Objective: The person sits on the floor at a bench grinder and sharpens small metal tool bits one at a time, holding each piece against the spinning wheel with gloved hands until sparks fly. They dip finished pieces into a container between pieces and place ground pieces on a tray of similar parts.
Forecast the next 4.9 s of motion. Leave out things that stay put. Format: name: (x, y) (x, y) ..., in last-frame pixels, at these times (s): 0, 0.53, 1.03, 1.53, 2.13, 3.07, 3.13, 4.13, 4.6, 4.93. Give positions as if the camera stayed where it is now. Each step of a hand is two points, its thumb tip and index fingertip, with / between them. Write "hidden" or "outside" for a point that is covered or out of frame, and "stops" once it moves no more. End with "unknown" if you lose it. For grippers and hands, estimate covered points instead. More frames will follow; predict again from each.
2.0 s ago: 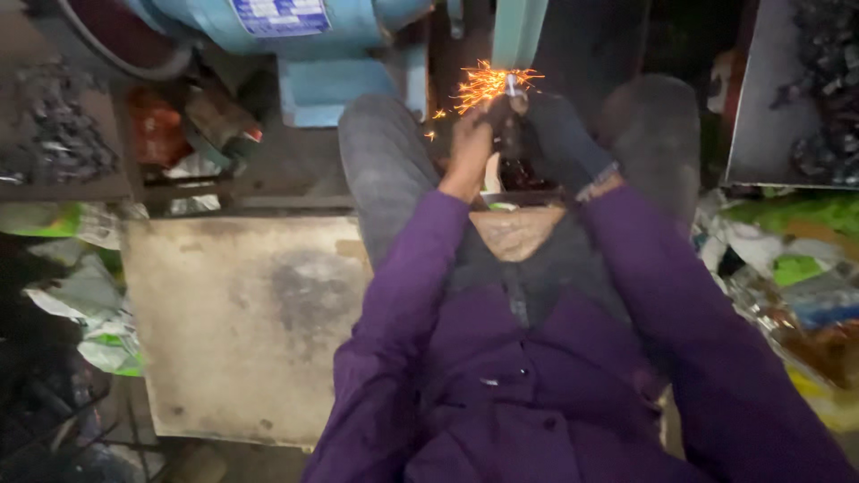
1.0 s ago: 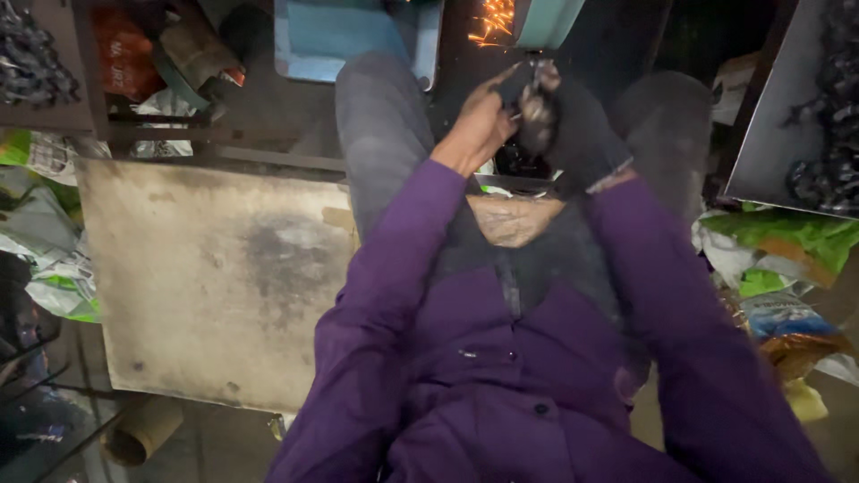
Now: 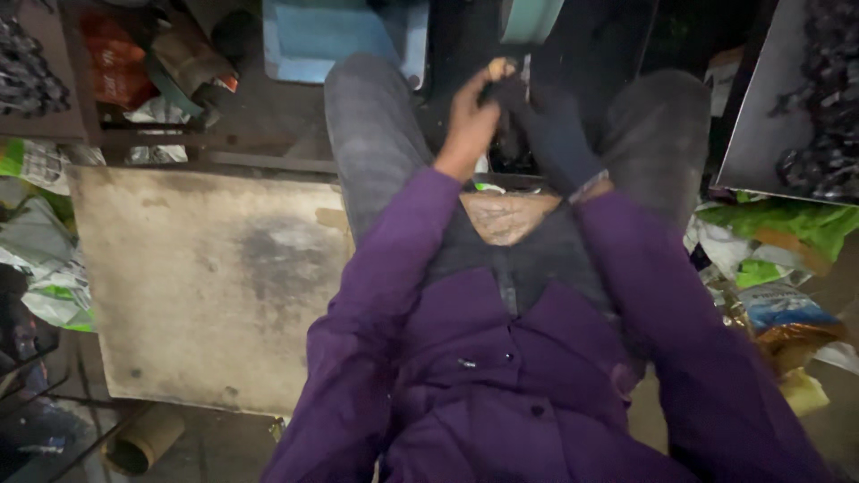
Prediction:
small metal tool bit: (525, 71) (516, 94) (558, 63) hidden hidden (797, 32) stops
small metal tool bit: hidden hidden hidden hidden hidden (523, 58) (519, 59) (523, 62) (518, 80) (539, 53)
left hand: (506, 96)/(514, 70) (494, 83)/(511, 74) (518, 112)/(538, 90) (545, 186)/(585, 163) (516, 146)/(537, 116) (495, 101)/(507, 73) (497, 92)/(508, 73) (510, 72)/(530, 62) (496, 98)/(504, 66) (516, 86)/(527, 58)
right hand: (517, 98)/(511, 97) (508, 106)/(513, 106) (584, 52)/(579, 55) outside outside (528, 78)/(515, 82) (526, 66)/(518, 75) (532, 69)/(522, 78) (531, 80)/(518, 79) (554, 63)/(543, 65)

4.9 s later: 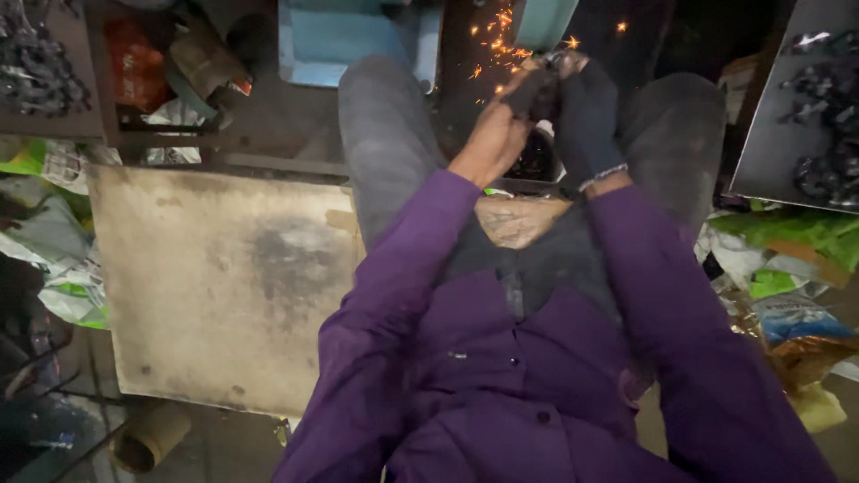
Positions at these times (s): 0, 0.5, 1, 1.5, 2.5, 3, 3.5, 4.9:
small metal tool bit: (550, 59) (525, 77) (536, 86) (646, 70) hidden hidden hidden hidden
small metal tool bit: hidden hidden hidden hidden (516, 108) (537, 71) (536, 78) (533, 80)
left hand: (527, 92)/(538, 64) (509, 87)/(516, 81) (497, 104)/(512, 77) (529, 157)/(551, 133) (508, 110)/(514, 94) (509, 103)/(518, 79) (515, 92)/(539, 71) (518, 97)/(524, 72)
right hand: (565, 69)/(554, 71) (523, 91)/(519, 101) (535, 94)/(540, 83) (663, 65)/(680, 53) (517, 138)/(514, 137) (541, 84)/(530, 83) (545, 85)/(535, 90) (525, 103)/(518, 110)

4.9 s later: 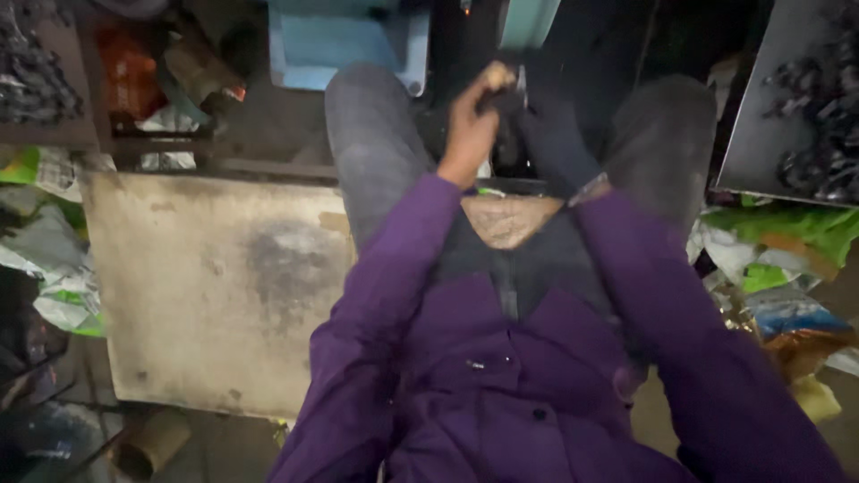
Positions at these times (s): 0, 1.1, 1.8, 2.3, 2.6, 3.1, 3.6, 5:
small metal tool bit: (521, 81) (571, 67) hidden hidden hidden hidden hidden hidden
small metal tool bit: hidden hidden hidden (538, 111) (498, 106) (522, 64) (521, 94) (528, 77)
left hand: (507, 98)/(512, 73) (536, 114)/(550, 74) (521, 167)/(536, 132) (496, 104)/(509, 94) (485, 111)/(492, 79) (498, 98)/(512, 82) (502, 92)/(524, 81) (507, 107)/(517, 67)
right hand: (513, 103)/(507, 110) (595, 61)/(586, 54) (784, 76)/(791, 68) (572, 88)/(579, 66) (515, 127)/(507, 131) (531, 75)/(517, 84) (528, 101)/(515, 111) (516, 112)/(514, 106)

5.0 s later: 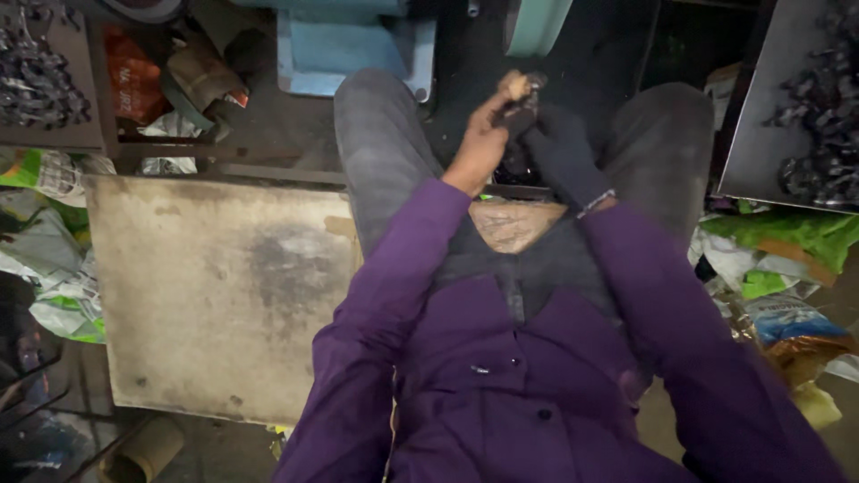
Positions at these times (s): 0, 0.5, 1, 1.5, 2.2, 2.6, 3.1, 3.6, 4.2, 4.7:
small metal tool bit: (533, 85) (522, 74) (549, 59) hidden hidden hidden hidden hidden hidden hidden
small metal tool bit: hidden hidden hidden hidden (519, 103) (522, 82) (535, 80) (528, 69) (523, 91) (536, 86)
left hand: (511, 114)/(522, 75) (510, 85)/(522, 82) (517, 107)/(529, 71) (508, 185)/(528, 149) (501, 108)/(498, 80) (494, 118)/(505, 92) (507, 116)/(517, 85) (513, 81)/(538, 71) (500, 108)/(504, 76) (512, 122)/(524, 82)
right hand: (521, 118)/(519, 112) (515, 101)/(509, 101) (568, 46)/(555, 53) (761, 98)/(783, 66) (536, 107)/(538, 95) (529, 98)/(519, 107) (532, 100)/(529, 84) (536, 68)/(531, 83) (538, 88)/(532, 87) (525, 118)/(524, 103)

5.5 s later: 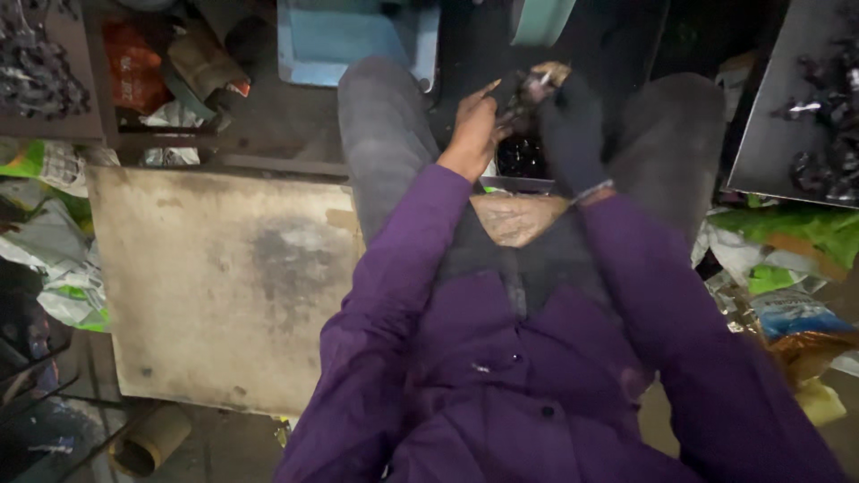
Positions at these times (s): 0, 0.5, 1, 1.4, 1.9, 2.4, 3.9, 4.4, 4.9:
small metal tool bit: (538, 83) (630, 74) hidden hidden hidden hidden hidden hidden hidden
left hand: (501, 98)/(516, 71) (530, 142)/(556, 112) (553, 242)/(579, 148) (563, 316)/(582, 215) (531, 285)/(508, 193) (563, 248)/(560, 175) (584, 218)/(607, 154) outside outside
right hand: (541, 86)/(541, 78) (631, 70)/(639, 62) (645, 69)/(632, 52) (677, 100)/(675, 80) (782, 148)/outside (855, 107)/outside (786, 125)/outside (794, 132)/(839, 98) (801, 124)/(827, 104)

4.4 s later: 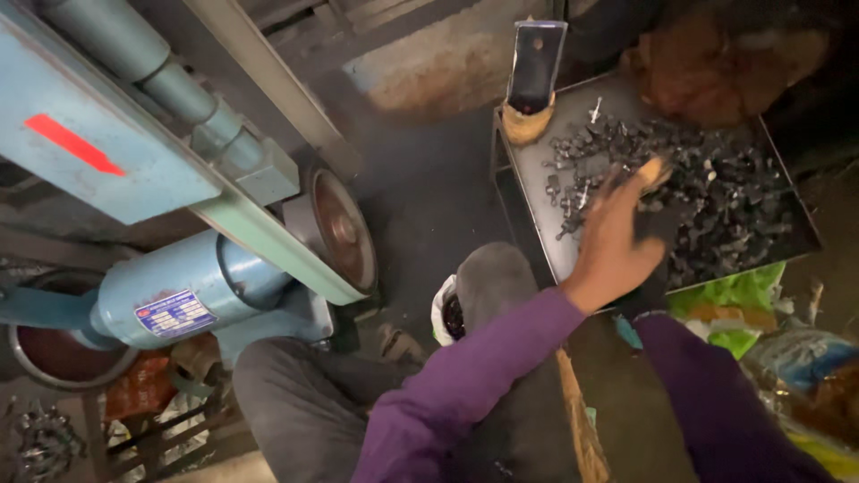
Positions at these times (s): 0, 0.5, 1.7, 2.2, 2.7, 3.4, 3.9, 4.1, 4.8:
left hand: (653, 236)/(640, 170) (655, 135)/(629, 82) (588, 84)/(575, 76) (579, 81)/(568, 76) (611, 93)/(577, 80) (619, 98)/(581, 75) (625, 96)/(584, 73) stops

